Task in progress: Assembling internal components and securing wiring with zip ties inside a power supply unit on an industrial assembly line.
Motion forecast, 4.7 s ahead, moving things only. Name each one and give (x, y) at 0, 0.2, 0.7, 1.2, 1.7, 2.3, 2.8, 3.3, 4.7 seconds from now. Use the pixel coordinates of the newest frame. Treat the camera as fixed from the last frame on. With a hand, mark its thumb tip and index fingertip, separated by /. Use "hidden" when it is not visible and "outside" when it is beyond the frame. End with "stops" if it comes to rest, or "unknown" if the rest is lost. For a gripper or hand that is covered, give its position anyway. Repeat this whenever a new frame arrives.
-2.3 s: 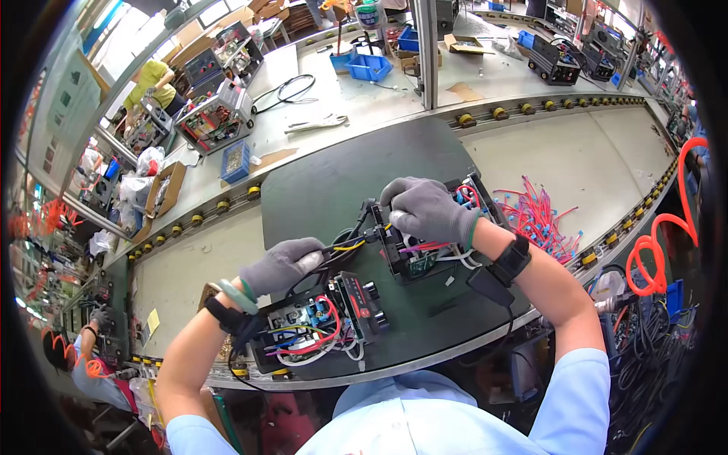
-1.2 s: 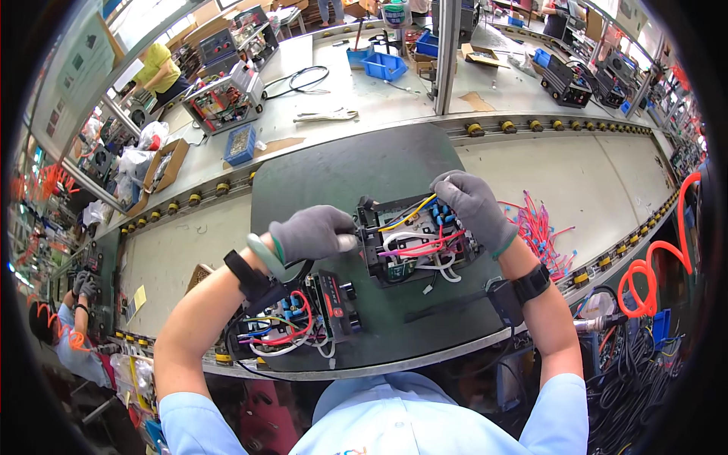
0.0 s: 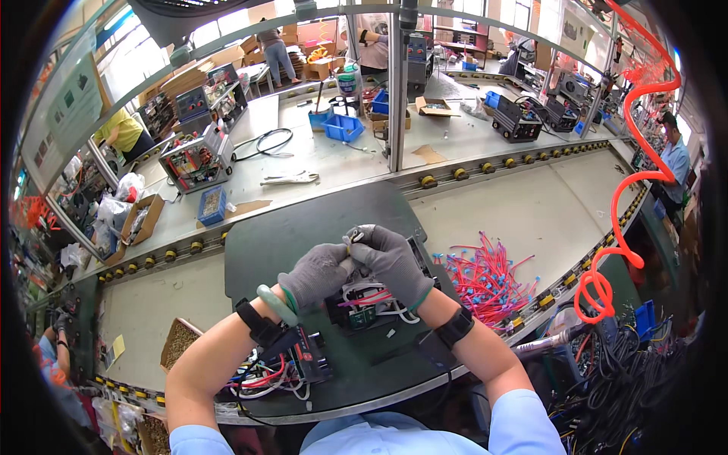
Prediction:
black power cord with plug and colored leads: (347, 246) (341, 260) (299, 302) (327, 284) (297, 292) (299, 287) stops
open black power supply unit: (378, 292) (378, 292) (378, 292) (378, 292) (364, 299) (356, 299) stops
left hand: (352, 262)/(353, 265) (341, 258)/(347, 264) (338, 269)/(335, 265) (332, 297)/(312, 300) (331, 305)/(322, 321) (322, 311)/(317, 322) (321, 312)/(318, 324) (317, 318)/(314, 325) (328, 318)/(318, 326)
right hand: (352, 244)/(348, 241) (356, 245)/(349, 240) (352, 270)/(349, 264) (360, 279)/(359, 279) (363, 292)/(364, 289) (359, 300)/(362, 294) (360, 306)/(362, 297) (362, 309)/(358, 300) (360, 302)/(362, 297)

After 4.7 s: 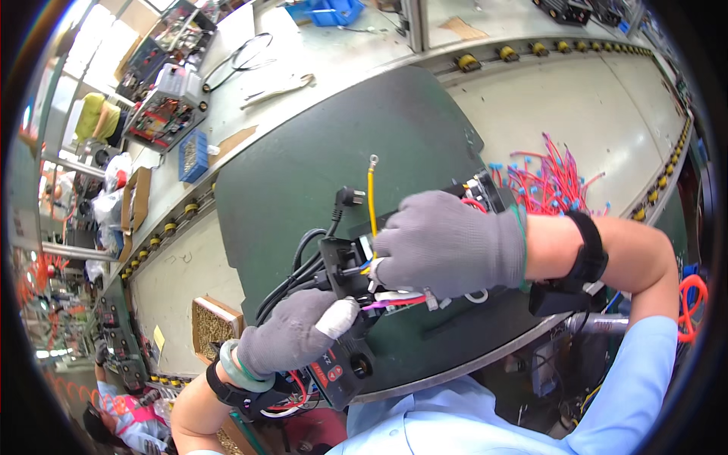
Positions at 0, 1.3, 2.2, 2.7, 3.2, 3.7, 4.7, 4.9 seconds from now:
black power cord with plug and colored leads: (300, 271) (335, 224) (310, 271) (304, 265) (304, 267) (295, 274) stops
open black power supply unit: (398, 273) (420, 276) (409, 268) (402, 262) (403, 265) (419, 271) (423, 263) (431, 261)
left hand: (356, 316)/(345, 319) (360, 281)/(356, 272) (363, 315)/(339, 310) (355, 323)/(355, 318) (356, 319)/(364, 312) (367, 315)/(365, 305) (377, 310)/(374, 306) (379, 319)/(371, 316)
right hand: (402, 281)/(404, 272) (388, 274)/(381, 263) (408, 279)/(412, 271) (404, 290)/(405, 282) (396, 294)/(402, 283) (411, 301)/(411, 291) (403, 294)/(412, 276) (416, 299)/(421, 291)

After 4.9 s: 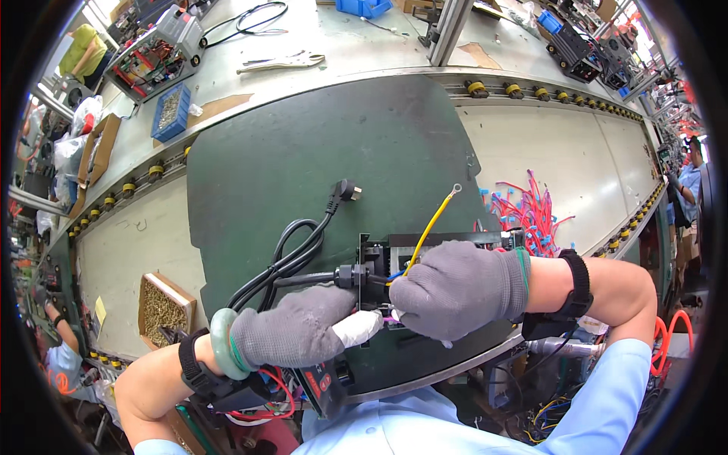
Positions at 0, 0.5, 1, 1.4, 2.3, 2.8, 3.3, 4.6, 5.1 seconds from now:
black power cord with plug and colored leads: (284, 266) (281, 264) (283, 263) (283, 269) (307, 255) (440, 211) (281, 262) (284, 268) (291, 266)
open black power supply unit: (427, 271) (428, 275) (429, 277) (425, 281) (431, 285) (430, 306) (428, 288) (432, 277) (430, 281)
left hand: (378, 325)/(357, 320) (380, 334)/(367, 324) (383, 337)/(365, 320) (382, 314)/(348, 313) (376, 307)/(340, 297) (400, 283)/(385, 272) (389, 327)/(337, 290) (379, 328)/(349, 285) (371, 325)/(345, 282)
right hand: (413, 307)/(424, 300) (428, 316)/(432, 308) (412, 318)/(422, 310) (421, 303)/(425, 293) (430, 280)/(409, 270) (404, 281)/(401, 260) (407, 269)/(418, 264) (418, 280)/(420, 276) (427, 280)/(417, 264)

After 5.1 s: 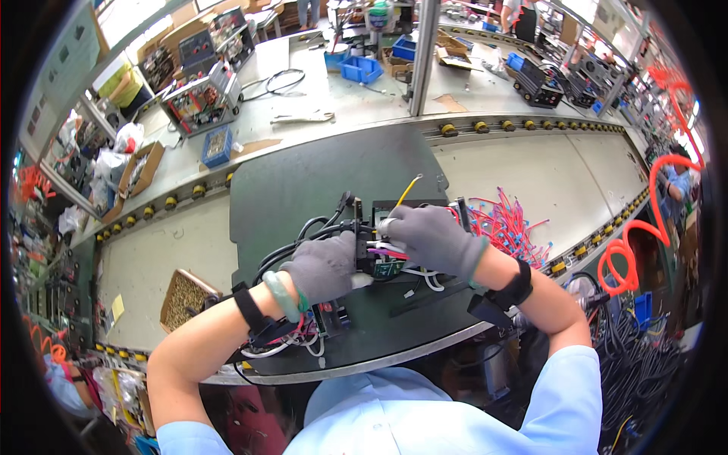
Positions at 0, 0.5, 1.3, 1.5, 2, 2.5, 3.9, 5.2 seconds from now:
open black power supply unit: (404, 242) (408, 226) stops
bunch of white zip ties: hidden hidden hidden hidden hidden (511, 381) (498, 355) (492, 358)
left hand: (365, 280)/(346, 249) (375, 372)/(381, 345) (312, 367)/(306, 358) (311, 379)/(305, 369) (335, 382)/(333, 374) (344, 388)/(341, 379) (366, 400)/(367, 394) (459, 379)/(458, 380)
right hand: (401, 241)/(392, 227) (460, 232)/(467, 215) (530, 358)/(532, 357) (498, 359)/(501, 355) (503, 381)/(517, 360) (513, 393)/(517, 384) (505, 361)/(506, 356) (485, 367)/(487, 365)

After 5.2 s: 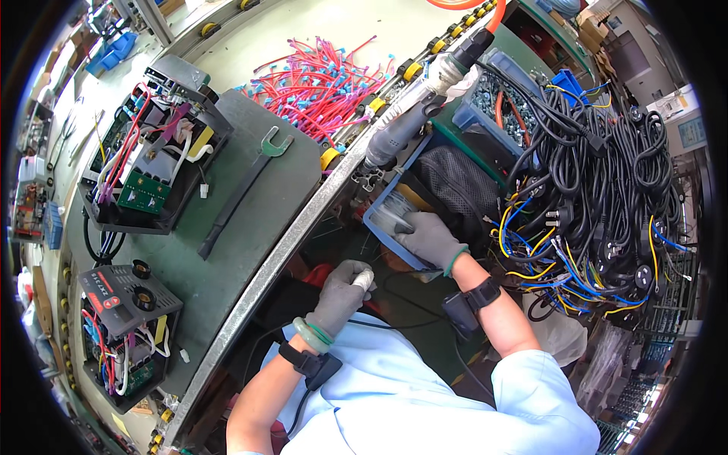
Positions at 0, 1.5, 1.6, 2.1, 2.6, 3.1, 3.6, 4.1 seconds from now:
bunch of white zip ties: (400, 222) (199, 299) (202, 394) (184, 452) (152, 424) (132, 408) (85, 335) (88, 335)
single white zip tie: hidden (116, 392) (124, 440) (103, 434) (95, 396) (93, 387) (85, 387) (88, 383)
left hand: (369, 272)/(372, 273) (132, 401)/(132, 398) (163, 432)/(155, 439) (118, 438)/(102, 420) (91, 333)/(119, 336) (100, 351)/(98, 346) (103, 367)/(97, 367) (102, 368)/(97, 364)
right hand: (398, 237)/(401, 232) (205, 344)/(193, 345) (191, 407)/(158, 398) (163, 433)/(131, 432) (139, 403)/(123, 399) (124, 393)/(114, 390) (93, 365)/(92, 360) (99, 366)/(95, 348)

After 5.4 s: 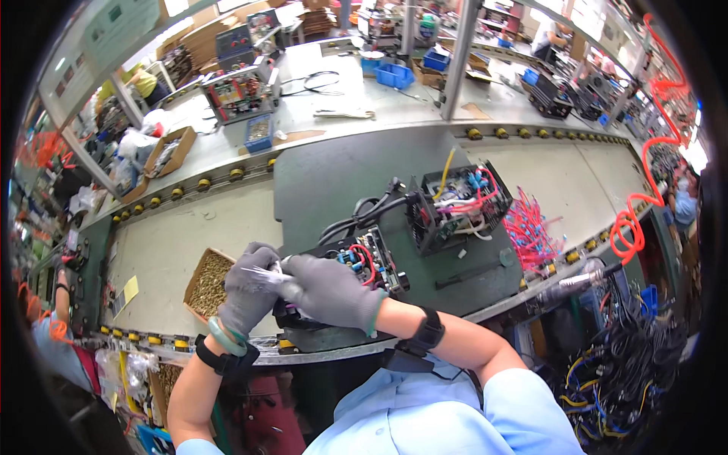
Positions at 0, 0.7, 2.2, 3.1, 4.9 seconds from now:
bunch of white zip ties: (271, 278) (460, 232) (469, 259) (425, 263) (416, 237)
single white zip tie: hidden (450, 231) (451, 213) (429, 219) (426, 205)
left hand: (277, 269)/(272, 264) (466, 198)/(464, 191) (406, 179)/(400, 190) (422, 181)/(409, 203) (417, 183)/(412, 200)
right hand: (286, 291)/(294, 276) (449, 243)/(436, 253) (470, 239)/(465, 228) (438, 249)/(433, 238) (433, 225)/(427, 218)

